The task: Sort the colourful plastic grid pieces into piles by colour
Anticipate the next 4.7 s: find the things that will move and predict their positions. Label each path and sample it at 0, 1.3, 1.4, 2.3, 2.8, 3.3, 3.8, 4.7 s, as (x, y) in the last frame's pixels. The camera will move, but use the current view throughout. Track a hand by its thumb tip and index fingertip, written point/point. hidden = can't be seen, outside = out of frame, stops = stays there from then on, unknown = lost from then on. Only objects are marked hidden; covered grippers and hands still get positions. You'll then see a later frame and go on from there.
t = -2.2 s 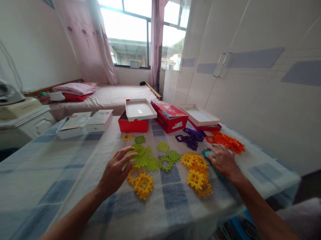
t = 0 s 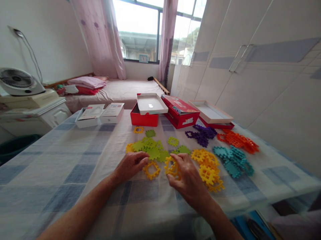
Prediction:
yellow plastic grid piece: (151, 171) (151, 171) (151, 171) (151, 161) (150, 140) hidden hidden hidden
yellow plastic grid piece: (130, 148) (130, 148) (130, 148) (132, 148) (136, 144) (127, 140) (135, 141) hidden
left hand: (148, 159)/(149, 160) (148, 158)/(150, 161) (148, 159)/(150, 161) (133, 151)/(134, 142) (137, 147)/(138, 141) (130, 142)/(128, 136) (137, 144)/(135, 136) (148, 151)/(142, 140)
right hand: (172, 174)/(170, 156) (178, 157)/(179, 149) (176, 155)/(175, 146) (161, 165)/(153, 157) (158, 138)/(155, 137) (137, 130)/(138, 128) (138, 132)/(136, 133) (189, 163)/(183, 150)

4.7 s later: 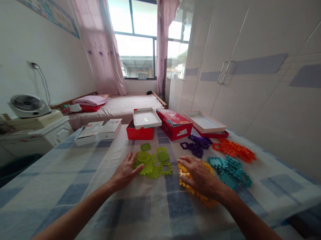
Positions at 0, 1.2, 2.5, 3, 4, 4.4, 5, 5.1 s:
bunch of green grid pieces: (152, 163) (160, 162) (164, 158) stops
white shoebox lid: (146, 118) (146, 118) (145, 117) (140, 120) stops
beige box lid: (204, 122) (204, 122) (204, 122) (204, 122) (205, 119) (216, 107) (174, 112) (174, 113)
left hand: (142, 166)/(137, 155) (155, 144)/(155, 143) (141, 129)/(137, 123) (132, 129)/(130, 124) (158, 155)/(162, 148) (159, 155)/(163, 148) (160, 158)/(165, 152) (160, 157)/(165, 152)
right hand: (181, 176)/(176, 163) (155, 196)/(154, 182) (187, 158)/(184, 153) (209, 158)/(205, 152) (210, 126)/(208, 126) (211, 122)/(208, 124) (175, 124)/(174, 124) (175, 125)/(174, 122)

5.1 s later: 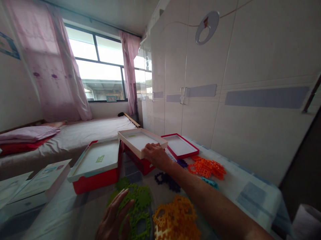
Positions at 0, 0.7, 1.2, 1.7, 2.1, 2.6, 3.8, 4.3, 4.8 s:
beige box lid: (142, 141) (142, 141) (142, 141) (142, 141) (142, 141) (139, 143) (157, 141) (156, 140) (140, 139)
red box lid with white inside: (179, 146) (179, 145) (177, 137) (183, 138) (181, 142) (179, 145) stops
right hand: (144, 156)/(143, 152) (181, 155)/(179, 151) (185, 143)/(186, 141) (187, 143)/(186, 140) (185, 151)/(181, 149) (147, 154)/(146, 150) (176, 140)/(175, 140) (168, 147)/(168, 144) (156, 151)/(154, 150)

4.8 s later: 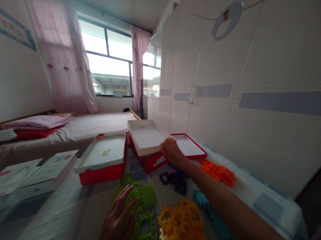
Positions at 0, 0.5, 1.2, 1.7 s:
red box lid with white inside: (187, 146) (187, 146) (187, 141) (168, 128)
left hand: (131, 211)/(139, 200) (132, 210)/(139, 199) (131, 212)/(140, 201) (152, 177)/(154, 170)
right hand: (164, 150)/(161, 149) (182, 150)/(178, 144) (189, 149)/(186, 151) (175, 146)/(170, 148)

